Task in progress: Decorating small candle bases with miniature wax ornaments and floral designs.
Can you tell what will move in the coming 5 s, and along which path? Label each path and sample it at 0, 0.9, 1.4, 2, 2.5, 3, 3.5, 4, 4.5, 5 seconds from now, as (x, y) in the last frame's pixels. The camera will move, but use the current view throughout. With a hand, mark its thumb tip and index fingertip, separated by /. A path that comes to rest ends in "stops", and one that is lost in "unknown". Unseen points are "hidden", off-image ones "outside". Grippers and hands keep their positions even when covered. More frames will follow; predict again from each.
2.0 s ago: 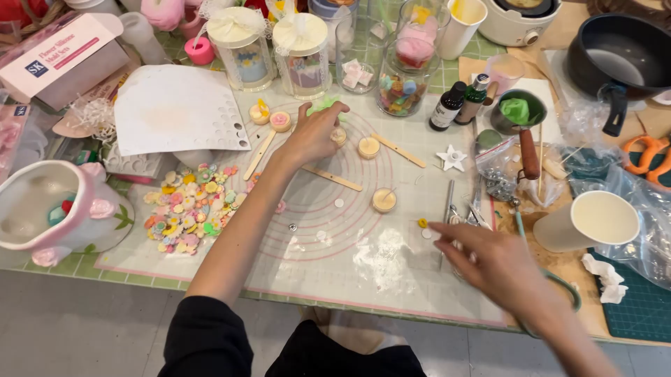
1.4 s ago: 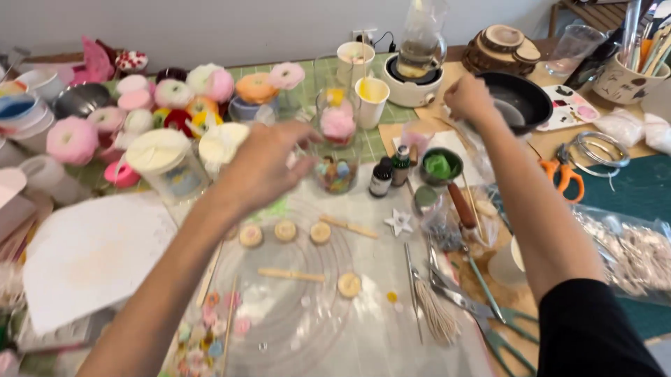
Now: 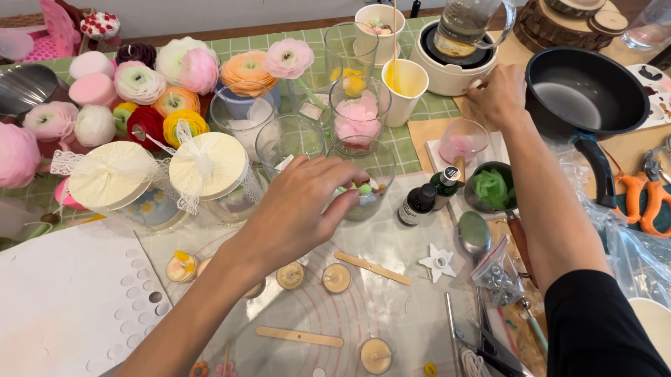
small cream tealight candle: (375, 355) (375, 355) (375, 355) (375, 355) (360, 369) outside stops
left hand: (356, 200)/(360, 182) (324, 213)/(331, 196) (287, 369)/(288, 320) outside outside outside outside outside outside outside
right hand: (469, 89)/(483, 88) (477, 94)/(491, 90) (511, 93)/(519, 83) (390, 374)/(394, 306) outside/(368, 340) outside outside outside outside outside

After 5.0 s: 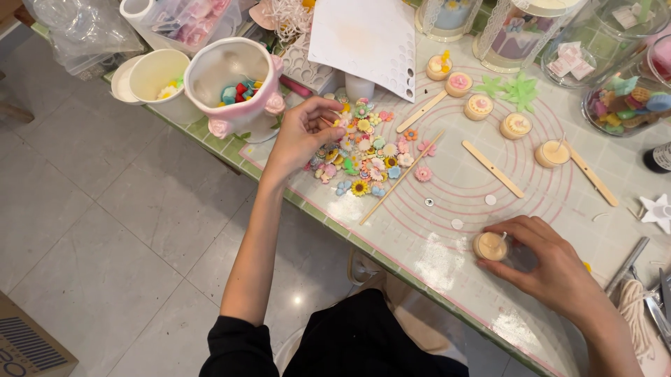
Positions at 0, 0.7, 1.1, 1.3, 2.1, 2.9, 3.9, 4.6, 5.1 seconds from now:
small cream tealight candle: (490, 246) (488, 248) (489, 248) (489, 248) (492, 245) (496, 238) (503, 237) stops
small pink wax flower: hidden (349, 116) (350, 117) (350, 115) (359, 124) (455, 245) (481, 236) (512, 270) (485, 237)
left hand: (342, 131)/(342, 110) (355, 121)/(356, 109) (351, 115)/(361, 103) (342, 120)/(359, 101) (358, 129)/(364, 116) (462, 255)/(452, 240) (474, 253)/(478, 230) (512, 285)/(516, 258) (482, 250)/(485, 227)
right hand: (485, 264)/(491, 233) (479, 263)/(490, 234) (480, 263)/(492, 234) (479, 264)/(493, 234) (486, 263)/(492, 232) (492, 263)/(496, 223) (535, 249)/(536, 239) (528, 277)/(512, 274) (536, 269)/(530, 268)

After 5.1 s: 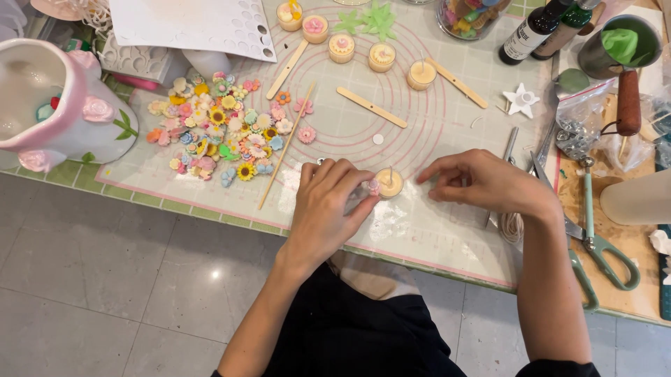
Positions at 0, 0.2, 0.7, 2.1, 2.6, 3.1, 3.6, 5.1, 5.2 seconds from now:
small pink wax flower: (374, 187) (382, 190) (422, 210) (384, 177) stops
left hand: (377, 201)/(371, 178) (382, 205)/(380, 183) (421, 227)/(422, 198) (388, 194)/(381, 169) (386, 192)/(381, 170) (388, 193)/(382, 170) (389, 194)/(384, 170) (381, 188)/(384, 175) (383, 186)/(385, 175)
right hand: (433, 198)/(431, 198) (427, 201)/(416, 201) (435, 208)/(425, 215) (407, 172)/(395, 161) (399, 176)/(388, 165) (399, 179)/(389, 167) (399, 181)/(390, 171) (398, 202)/(389, 168) (398, 202)/(388, 168)

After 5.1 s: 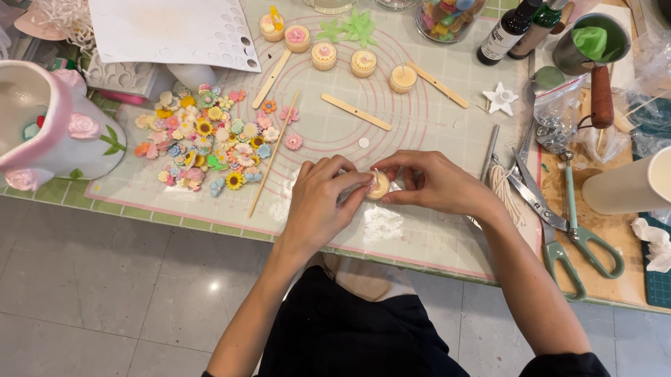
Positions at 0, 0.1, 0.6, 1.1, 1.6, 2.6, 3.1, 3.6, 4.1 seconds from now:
left hand: (367, 191)/(369, 178) (369, 189)/(370, 178) (369, 189)/(365, 181) (367, 191)/(364, 183) (370, 194)/(365, 188) (189, 115)/(190, 106) (171, 114)/(180, 99) (168, 101)/(173, 94) (184, 106)/(183, 98)

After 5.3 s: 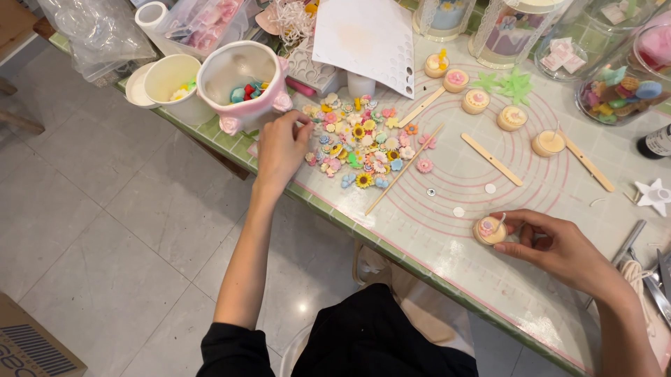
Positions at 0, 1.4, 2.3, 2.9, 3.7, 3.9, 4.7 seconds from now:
left hand: (311, 128)/(308, 124) (342, 110)/(336, 108) (471, 222)/(471, 222) (487, 229)/(482, 229) (341, 135)/(336, 135) (352, 143)/(348, 133) (372, 150)/(369, 146)
right hand: (497, 246)/(500, 225) (497, 243)/(499, 222) (497, 240)/(495, 211) (497, 241)/(496, 210) (499, 244)/(496, 217) stops

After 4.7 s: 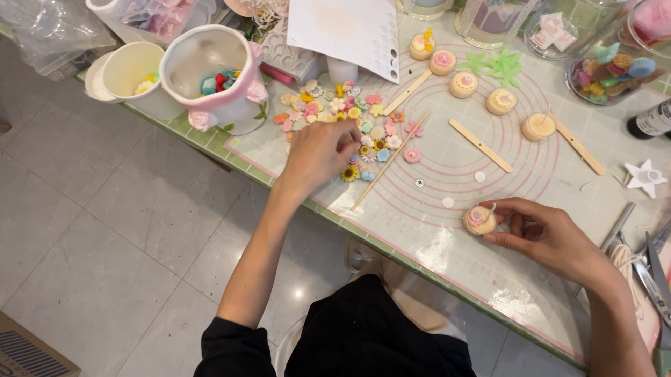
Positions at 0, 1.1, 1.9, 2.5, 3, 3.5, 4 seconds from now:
small pink wax flower: (476, 217) (474, 203) (477, 203) (477, 206) stops
tiny yellow wax flower: hidden (486, 225) (502, 209) (496, 208) (535, 227) (468, 126) hidden
left hand: (356, 143)/(353, 139) (478, 225)/(476, 223) (465, 202)/(470, 199) (460, 212)/(468, 208) (445, 200)/(446, 213) (435, 193)/(443, 195) (440, 199)/(446, 196)
right hand: (485, 236)/(487, 212) (505, 245)/(503, 216) (505, 221)/(508, 203) (501, 221)/(499, 204) (540, 238)/(544, 224) (470, 135)/(472, 123) (570, 51)/(573, 32)

